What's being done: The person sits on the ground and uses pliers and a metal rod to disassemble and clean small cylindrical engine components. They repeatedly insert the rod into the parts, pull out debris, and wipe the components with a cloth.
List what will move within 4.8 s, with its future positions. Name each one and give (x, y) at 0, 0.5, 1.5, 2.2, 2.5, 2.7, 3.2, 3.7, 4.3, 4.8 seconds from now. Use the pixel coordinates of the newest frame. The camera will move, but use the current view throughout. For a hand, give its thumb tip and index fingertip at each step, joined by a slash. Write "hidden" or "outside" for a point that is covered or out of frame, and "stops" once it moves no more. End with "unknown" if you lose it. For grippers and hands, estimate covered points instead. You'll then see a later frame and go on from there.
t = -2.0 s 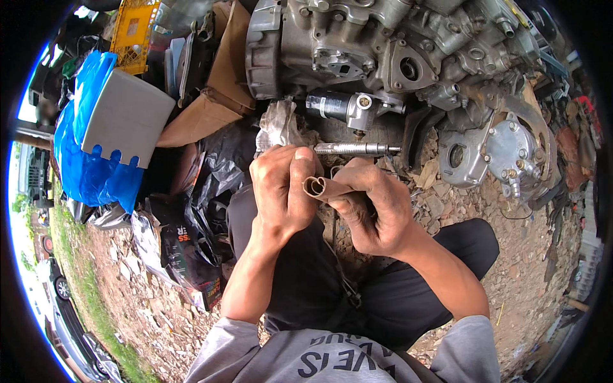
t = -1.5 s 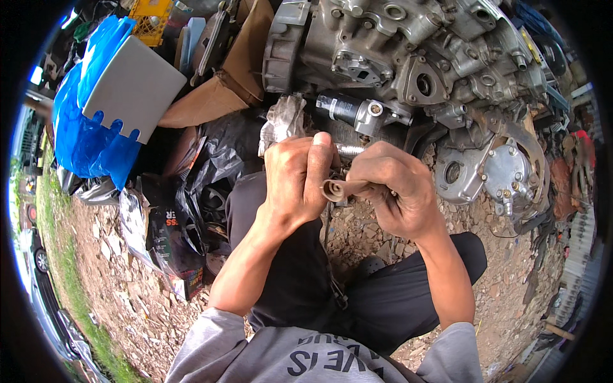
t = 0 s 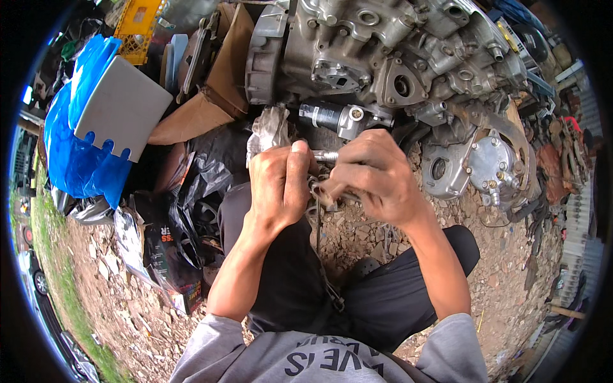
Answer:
folded reddish sandpaper: (329, 192) (315, 200) (360, 200) (349, 187) (371, 175) (371, 166) (365, 150) (400, 184) (399, 215) (391, 205)
bundle of thin metal fuel pipes: (320, 257) (319, 257) (314, 262) (303, 281) (306, 275) (310, 269) (308, 263) (338, 264) (342, 262) (344, 263)
left hand: (318, 170)/(309, 142) (310, 165)/(303, 137) (324, 139)/(312, 172) (327, 136)/(315, 170) (320, 136)/(311, 172) (330, 162)/(314, 168) (323, 135)/(309, 161) (359, 142)/(356, 172) (363, 153)/(351, 184) (355, 142)/(353, 181)
right hand: (338, 182)/(333, 177) (331, 184)/(320, 182) (357, 184)/(365, 183) (346, 166)/(359, 178) (371, 152)/(380, 167) (367, 157)/(371, 153) (363, 152)/(362, 134) (400, 174)/(395, 166) (399, 211)/(391, 203) (387, 203)/(385, 192)

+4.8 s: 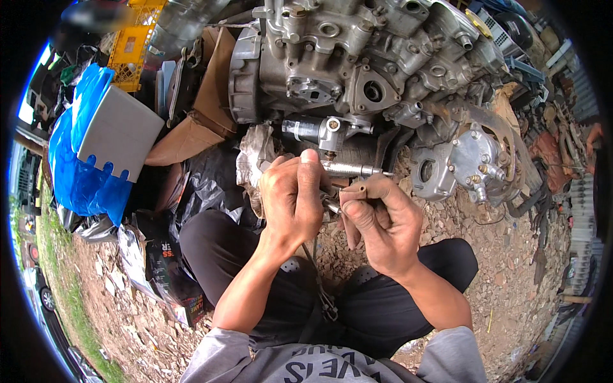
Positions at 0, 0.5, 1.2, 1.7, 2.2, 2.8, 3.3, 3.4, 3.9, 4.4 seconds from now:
folded reddish sandpaper: (351, 209) (348, 188) (362, 190) (380, 192) hidden hidden hidden hidden (396, 189) (452, 177)
bundle of thin metal fuel pipes: (315, 268) (313, 278) (295, 306) (267, 275) (309, 258) (341, 231) (329, 231) (323, 233) (399, 286) (399, 286)
steel fuel injector: (345, 169) (345, 169) (345, 169) (345, 169) (335, 158) (314, 145) (279, 155) (277, 162) (320, 187) (398, 215)
left hand: (312, 153)/(319, 189) (313, 149)/(317, 186) (325, 148)/(328, 183) (363, 149)/(337, 162) (324, 138)/(307, 141) (289, 105)/(287, 127) (240, 137)/(247, 165) (237, 148)/(245, 174) (330, 132)/(350, 142) (420, 182)/(429, 185)
right hand: (346, 208)/(344, 197) (341, 200)/(342, 190) (356, 197)/(355, 186) (381, 186)/(378, 177) (324, 280)/(350, 286) (395, 269)/(406, 270) (405, 244)/(416, 237) (407, 242)/(417, 233) (388, 211)/(404, 194) (453, 183)/(449, 187)

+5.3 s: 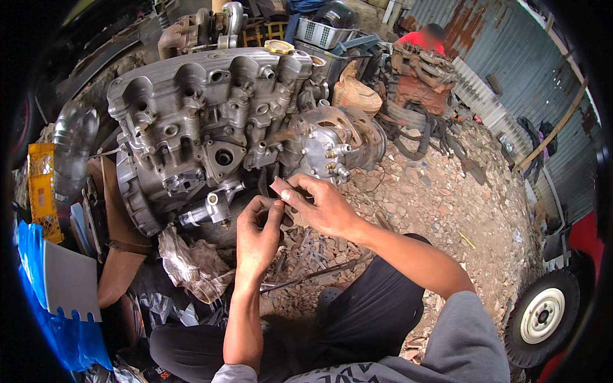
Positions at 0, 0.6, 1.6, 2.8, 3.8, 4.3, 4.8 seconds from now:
folded reddish sandpaper: (281, 187) (281, 187) (295, 190) (295, 186) (302, 185) (295, 186) (294, 188)
left hand: (280, 202)/(283, 212) (280, 203)/(282, 206) (296, 203)/(296, 208) (299, 202)/(300, 206) (298, 194)/(300, 198) (298, 203)/(300, 207) (295, 203)/(296, 204)
right hand: (281, 195)/(285, 192) (282, 195)/(285, 192) (299, 197)/(294, 188) (300, 193)/(295, 182) (306, 193)/(300, 181) (300, 193)/(293, 182) (300, 194)/(293, 182)

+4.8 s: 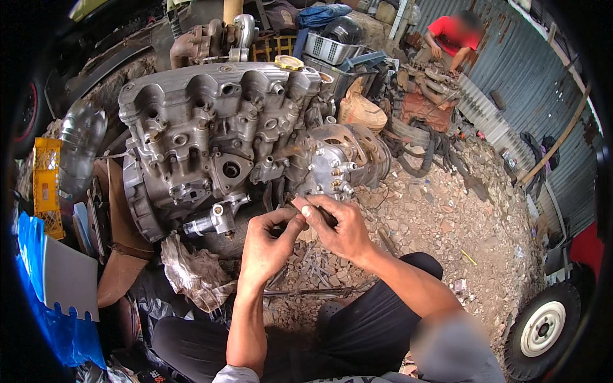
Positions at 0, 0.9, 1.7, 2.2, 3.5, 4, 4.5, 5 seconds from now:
folded reddish sandpaper: (300, 204) (302, 203) (301, 204) (298, 203) (291, 199) (290, 202) (288, 201) (289, 197)
right hand: (305, 210)/(299, 198) (307, 209)/(300, 198) (305, 211)/(300, 200) (302, 211)/(298, 201) (298, 204)/(291, 198) (295, 209)/(291, 197) (293, 207)/(289, 196) (292, 202)/(289, 190)

